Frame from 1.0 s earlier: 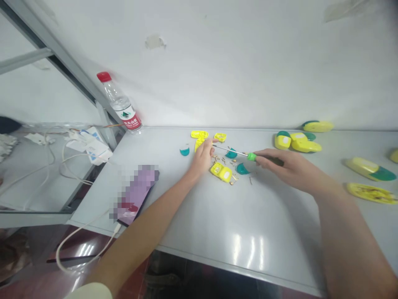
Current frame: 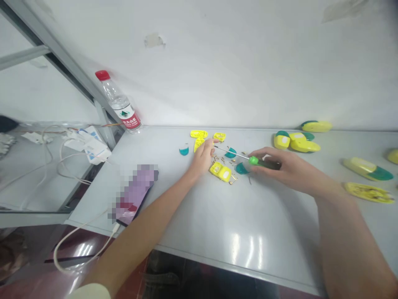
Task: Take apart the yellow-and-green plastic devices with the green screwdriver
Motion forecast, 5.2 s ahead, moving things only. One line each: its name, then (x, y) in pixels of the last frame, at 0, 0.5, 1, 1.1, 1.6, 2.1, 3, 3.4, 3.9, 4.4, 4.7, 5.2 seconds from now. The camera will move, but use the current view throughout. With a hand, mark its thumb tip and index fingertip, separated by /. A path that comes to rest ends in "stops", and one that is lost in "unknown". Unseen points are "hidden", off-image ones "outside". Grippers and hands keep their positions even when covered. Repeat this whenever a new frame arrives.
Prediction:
green-handled screwdriver: (253, 160) (252, 160) (253, 159) (254, 160) (255, 158) (254, 159) (256, 157) (254, 158) (254, 159) (267, 149) (261, 153) (261, 154)
right hand: (251, 166)/(246, 158) (252, 165)/(246, 157) (250, 166)/(244, 158) (250, 165)/(244, 158) (252, 163)/(245, 157) (252, 164)/(244, 158) (253, 161)/(245, 157) (251, 162)/(244, 159) (251, 163)/(244, 159) (262, 153)/(263, 150) (257, 158)/(258, 153) (259, 158)/(258, 154)

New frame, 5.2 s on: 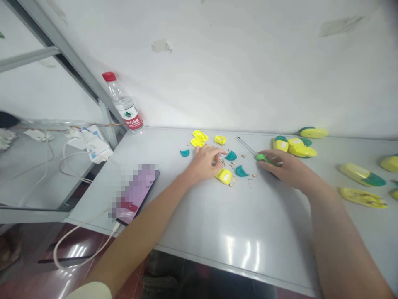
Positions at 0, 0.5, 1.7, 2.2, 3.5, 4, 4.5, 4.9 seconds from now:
left hand: (217, 163)/(227, 156) (217, 157)/(223, 150) (217, 158)/(223, 154) (220, 161)/(227, 157) (218, 147)/(218, 147) (215, 144)/(214, 143) stops
right hand: (259, 161)/(257, 157) (260, 160)/(257, 157) (260, 160)/(257, 157) (260, 160)/(257, 156) (263, 153)/(258, 148) (259, 159)/(251, 160) stops

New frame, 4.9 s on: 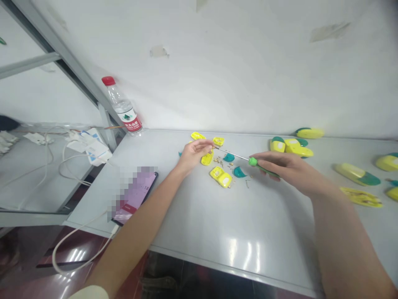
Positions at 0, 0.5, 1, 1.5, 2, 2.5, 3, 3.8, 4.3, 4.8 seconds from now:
left hand: (214, 147)/(213, 144) (215, 149)/(215, 146) (213, 146)/(214, 145) (213, 146)/(213, 144) (214, 145)/(214, 144) (215, 149)/(215, 144) (214, 148)/(214, 145) (216, 147)/(216, 144) (210, 141)/(212, 141) (208, 161)/(217, 154)

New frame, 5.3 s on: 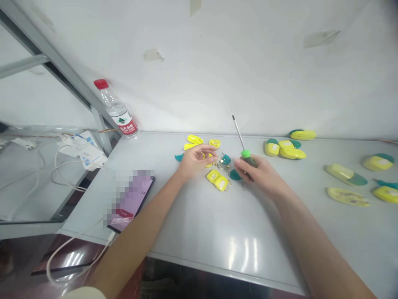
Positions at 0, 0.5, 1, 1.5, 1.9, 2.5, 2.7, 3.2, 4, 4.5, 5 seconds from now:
green-handled screwdriver: (246, 154) (243, 153) (244, 152) (241, 154) (243, 153) (244, 154) (245, 153) (246, 153) (248, 153) (253, 152) (259, 154)
small brass plug prong: (220, 162) (225, 164) (226, 165) (226, 165) (227, 165) (227, 165) (227, 166) (228, 165) (229, 167) stops
left hand: (218, 159)/(216, 150) (225, 164)/(222, 154) (226, 165)/(223, 154) (226, 164)/(225, 158) (225, 164)/(225, 160) (225, 164)/(225, 162) (226, 165)/(226, 163) (228, 169)/(228, 165) (227, 167)/(225, 163) (226, 165)/(224, 161) (227, 164)/(223, 160)
right hand: (233, 158)/(240, 171) (228, 163)/(232, 167) (229, 162)/(234, 167) (229, 161)/(236, 168) (229, 162)/(236, 168) (229, 162)/(235, 167) (230, 162)/(237, 166) (231, 162)/(237, 166) (232, 166)/(239, 168) (234, 165)/(246, 167) (237, 168)/(251, 168)

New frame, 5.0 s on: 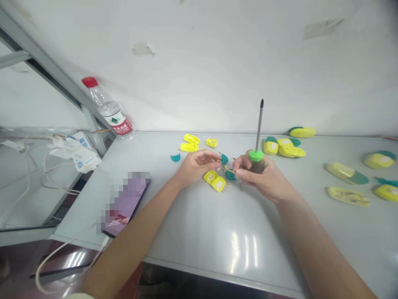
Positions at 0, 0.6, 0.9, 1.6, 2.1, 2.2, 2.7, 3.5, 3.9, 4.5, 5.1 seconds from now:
green-handled screwdriver: (256, 154) (255, 151) (251, 154) (246, 156) (246, 157) (252, 153) (252, 150) (251, 147) (245, 155) (240, 163) (245, 167)
left hand: (223, 165)/(220, 160) (221, 161)/(219, 158) (222, 165)/(223, 161) (224, 165)/(222, 160) (225, 166)/(221, 161) (222, 162)/(220, 157) (225, 172)/(226, 170) (208, 149)/(209, 147) (205, 149)/(205, 145) (204, 149)/(203, 145) (212, 153)/(211, 150)
right hand: (233, 169)/(248, 169) (233, 169)/(248, 168) (231, 170)/(243, 169) (227, 170)/(236, 170) (228, 171)/(235, 169) (233, 166)/(242, 166) (238, 158)/(248, 161) (252, 147)/(251, 159) (246, 154)/(248, 167) (239, 162)/(244, 175) (243, 171)/(240, 166)

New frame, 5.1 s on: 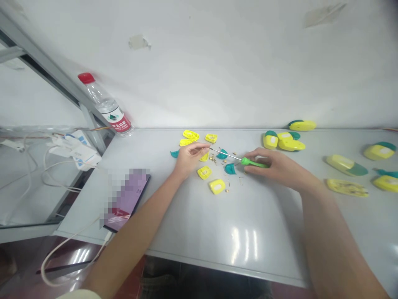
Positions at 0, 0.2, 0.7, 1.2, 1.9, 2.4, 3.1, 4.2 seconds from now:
right hand: (242, 165)/(240, 161) (243, 163)/(238, 162) (245, 166)/(237, 160) (247, 164)/(238, 160) (246, 168)/(239, 167) (247, 168)/(241, 167) (247, 167)/(244, 168) unknown

